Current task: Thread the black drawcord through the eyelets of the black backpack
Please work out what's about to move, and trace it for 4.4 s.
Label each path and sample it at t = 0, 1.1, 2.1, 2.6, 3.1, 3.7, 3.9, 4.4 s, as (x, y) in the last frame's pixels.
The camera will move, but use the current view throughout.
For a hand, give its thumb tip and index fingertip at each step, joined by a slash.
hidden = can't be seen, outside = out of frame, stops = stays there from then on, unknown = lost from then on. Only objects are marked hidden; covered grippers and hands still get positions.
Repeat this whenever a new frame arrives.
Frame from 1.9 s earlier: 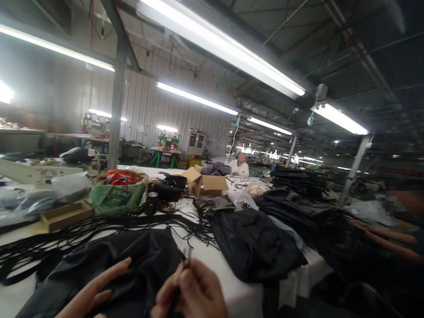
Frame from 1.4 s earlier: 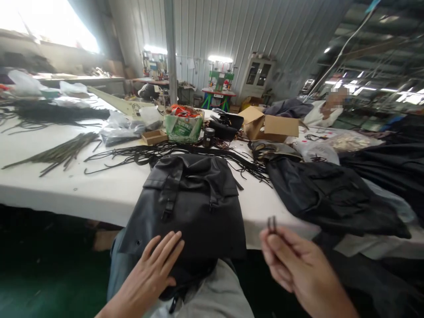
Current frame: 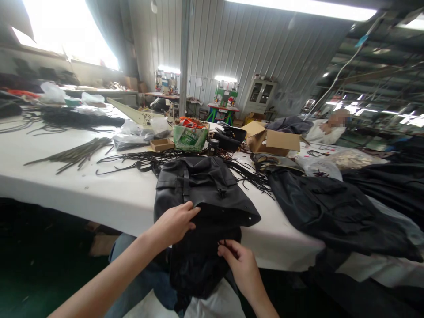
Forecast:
black backpack with eyelets: (202, 221) (202, 208) (201, 210) (201, 201) (201, 206) (205, 204) (203, 205) (201, 206)
black drawcord: (221, 244) (196, 227) (193, 227) hidden hidden hidden hidden hidden
left hand: (191, 225)/(201, 212) (186, 220)/(189, 218) (187, 223)/(192, 224) (197, 221)/(204, 229) (205, 238)/(215, 239) (219, 211)/(220, 213) (216, 215)/(224, 211) (218, 219)/(223, 219)
right hand: (220, 244)/(217, 245) (195, 228)/(193, 231) (193, 228)/(192, 239) (215, 232)/(210, 231) (223, 224)/(220, 228) (236, 227)/(229, 225) (237, 228)/(229, 226) (233, 225)/(227, 222)

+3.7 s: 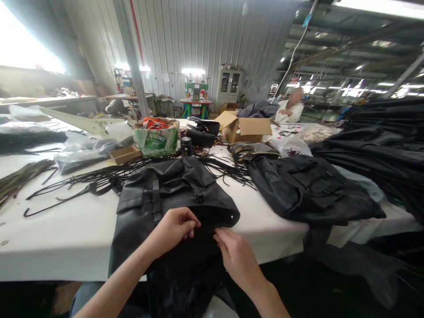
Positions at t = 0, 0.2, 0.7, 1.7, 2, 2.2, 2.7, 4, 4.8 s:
black backpack with eyelets: (172, 225) (171, 227) (171, 228) (172, 226) (174, 226) (173, 226) (168, 223) (175, 239) (175, 239)
black drawcord: hidden hidden hidden (201, 229) (202, 229) (202, 231) (200, 226) (134, 116) (137, 117)
left hand: (195, 224)/(198, 225) (193, 229)/(202, 221) (197, 233)/(203, 230) (196, 233)/(202, 227) (202, 225)/(204, 227) (204, 225)/(206, 228) (192, 203)/(192, 213) outside/(151, 39) (155, 38)/(165, 90)
right hand: (217, 236)/(211, 236) (220, 237)/(211, 236) (214, 236)/(208, 233) (206, 236)/(203, 236) (205, 234)/(202, 235) (205, 235)/(202, 236) (200, 247)/(208, 234) unknown

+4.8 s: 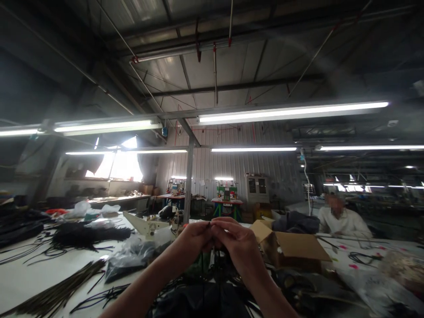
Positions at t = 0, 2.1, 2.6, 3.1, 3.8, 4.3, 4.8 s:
black backpack with eyelets: (199, 302) (199, 302) (199, 302) (199, 302) (199, 302) outside outside
black drawcord: (207, 261) (217, 257) outside outside outside outside outside
left hand: (218, 227)/(217, 239) (224, 204)/(223, 196) (193, 239)/(201, 240) unknown
right hand: (212, 227)/(210, 223) (215, 192)/(212, 187) unknown

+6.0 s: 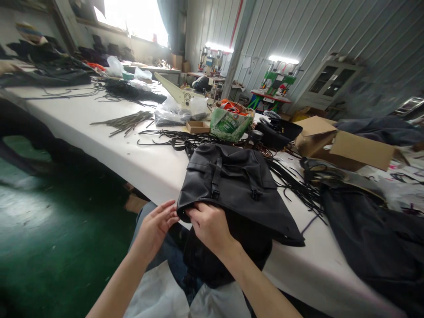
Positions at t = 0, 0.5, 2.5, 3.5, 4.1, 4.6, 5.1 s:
black drawcord: hidden hidden (147, 201) (189, 211) (197, 214) (217, 225) (264, 240)
left hand: (173, 209)/(175, 202) (185, 209)/(183, 205) (35, 82)/(60, 104) (188, 205)/(189, 213) (196, 206)/(198, 211) (173, 215)/(172, 183) (185, 211)/(192, 196)
right hand: (191, 212)/(186, 214) (191, 209)/(185, 211) (189, 220)/(190, 222) (192, 212)/(190, 212) (198, 214)/(193, 213) (244, 234)/(238, 228) (303, 248)/(300, 246)

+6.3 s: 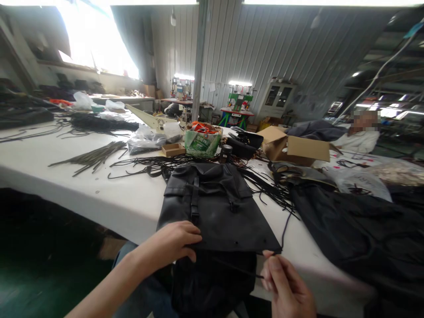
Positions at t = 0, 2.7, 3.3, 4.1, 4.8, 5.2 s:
black backpack with eyelets: (213, 234) (217, 247) (217, 247) (196, 228) (205, 234) (201, 232)
black drawcord: (238, 269) hidden (198, 240) (266, 258) (277, 255) (303, 241)
left hand: (200, 260)/(204, 248) (225, 169)/(223, 172) (275, 194)/(279, 199) (231, 260)/(240, 231) (236, 226)/(240, 228) (227, 233)/(230, 236)

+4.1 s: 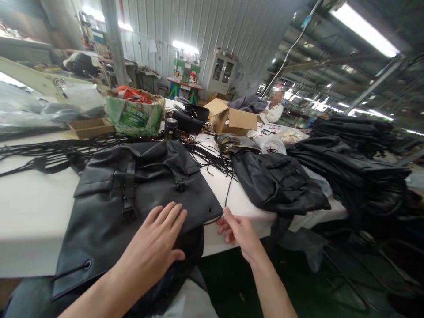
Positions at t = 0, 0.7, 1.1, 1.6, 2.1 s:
black backpack with eyelets: (136, 221) (144, 226) (144, 222) (134, 224) (139, 218)
black drawcord: (212, 222) (219, 217) (238, 199) (239, 207) (80, 265)
left hand: (179, 238)/(185, 208) (180, 205)/(184, 206) (173, 215)/(177, 215) (212, 197)/(216, 211) (210, 226)/(212, 216)
right hand: (226, 207)/(221, 223) (222, 213)/(221, 213) (270, 181)/(260, 176) (214, 221)/(209, 228) (176, 244)/(172, 249)

